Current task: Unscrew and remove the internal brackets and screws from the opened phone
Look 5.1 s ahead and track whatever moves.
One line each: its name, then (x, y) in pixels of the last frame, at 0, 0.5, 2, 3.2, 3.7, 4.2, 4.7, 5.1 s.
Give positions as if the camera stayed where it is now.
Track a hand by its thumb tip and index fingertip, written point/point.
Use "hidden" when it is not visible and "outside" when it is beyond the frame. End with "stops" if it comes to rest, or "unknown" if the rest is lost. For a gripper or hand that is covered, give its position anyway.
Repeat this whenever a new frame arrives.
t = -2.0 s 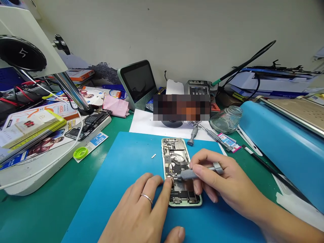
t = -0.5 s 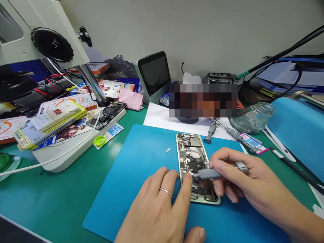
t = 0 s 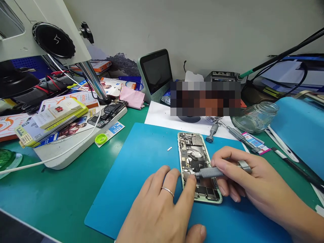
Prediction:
light gray precision screwdriver: (220, 171) (223, 170) (227, 169) (230, 172) (228, 171) (227, 170) (229, 170) (232, 168)
left hand: (201, 226)/(194, 175) (198, 220)/(193, 176) (198, 219)/(190, 178) (192, 213)/(189, 180) (195, 220)/(190, 178) (196, 216)/(190, 178) (194, 217)/(189, 179) (193, 213)/(189, 178)
right hand: (211, 157)/(216, 172) (211, 157)/(218, 171) (220, 153)/(222, 168) (226, 155)/(222, 169) (224, 157)/(221, 171) (221, 155)/(220, 169) (221, 154)/(220, 169) (226, 151)/(223, 166)

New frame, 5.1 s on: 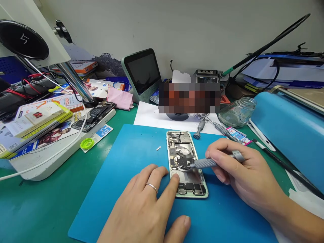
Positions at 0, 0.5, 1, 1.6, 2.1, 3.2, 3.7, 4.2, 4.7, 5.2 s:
light gray precision screwdriver: (213, 161) (222, 145) (223, 152) (239, 126) (211, 136) (201, 129) stops
dark gray precision screwdriver: (200, 126) (200, 126) (200, 126) (200, 126) (200, 126) (242, 138) (227, 137) (221, 132) stops
left hand: (181, 209)/(177, 175) (184, 212)/(178, 176) (175, 210)/(176, 176) (179, 215)/(178, 179) (178, 213)/(177, 178) (181, 213)/(178, 173) (181, 208)/(183, 178) (181, 207)/(182, 175) (189, 212)/(184, 175) (188, 208)/(182, 172)
right hand: (207, 146)/(207, 160) (207, 146)/(213, 140) (213, 149)/(214, 145) (227, 126)/(227, 121) (216, 134)/(202, 134) (263, 132)/(244, 126) (237, 128)/(227, 121) (212, 136)/(216, 115) stops

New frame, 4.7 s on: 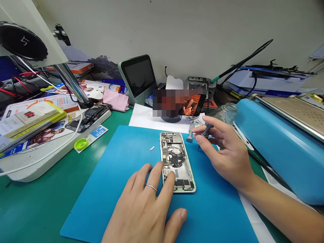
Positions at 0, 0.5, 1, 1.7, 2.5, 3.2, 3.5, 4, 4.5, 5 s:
dark gray precision screwdriver: (206, 132) (206, 133) (207, 131) (208, 131) (211, 138) (169, 118) (165, 119) (200, 155) (196, 151) (196, 155)
left hand: (178, 205)/(175, 172) (177, 202)/(173, 169) (178, 199)/(173, 169) (177, 200)/(173, 170) (176, 199)/(172, 170) (179, 200)/(171, 173) (178, 199)/(171, 175) (174, 196)/(169, 176) (160, 180)/(160, 169) (162, 180)/(163, 175)
right hand: (198, 136)/(201, 116) (198, 137)/(200, 118) (201, 134)/(203, 115) (201, 134)/(211, 110) (197, 140)/(212, 117) (154, 122)/(155, 111) (151, 123)/(153, 112) (189, 154)/(205, 145) (191, 147)/(203, 131) (189, 152)/(199, 135)

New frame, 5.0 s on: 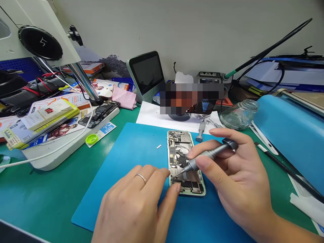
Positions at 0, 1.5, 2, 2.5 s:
dark gray precision screwdriver: (208, 156) (203, 158) (201, 156) (211, 142)
left hand: (169, 181)/(170, 176) (164, 182)/(171, 179) (165, 182)/(171, 183) (189, 205)/(180, 170)
right hand: (199, 153)/(211, 134) (193, 153)/(204, 135) (192, 156)/(204, 137) (200, 136)/(226, 107)

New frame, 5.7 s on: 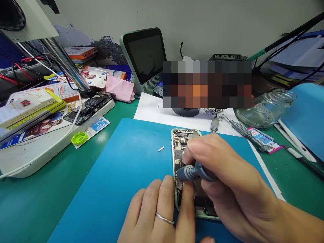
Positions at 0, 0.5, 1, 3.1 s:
dark gray precision screwdriver: (195, 172) (186, 169) (184, 165) (186, 163)

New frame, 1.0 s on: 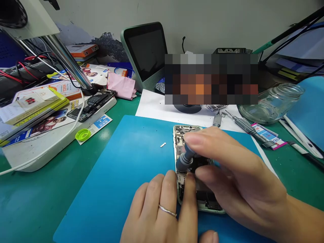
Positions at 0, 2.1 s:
right hand: (189, 168)/(176, 151) (191, 168)/(185, 136)

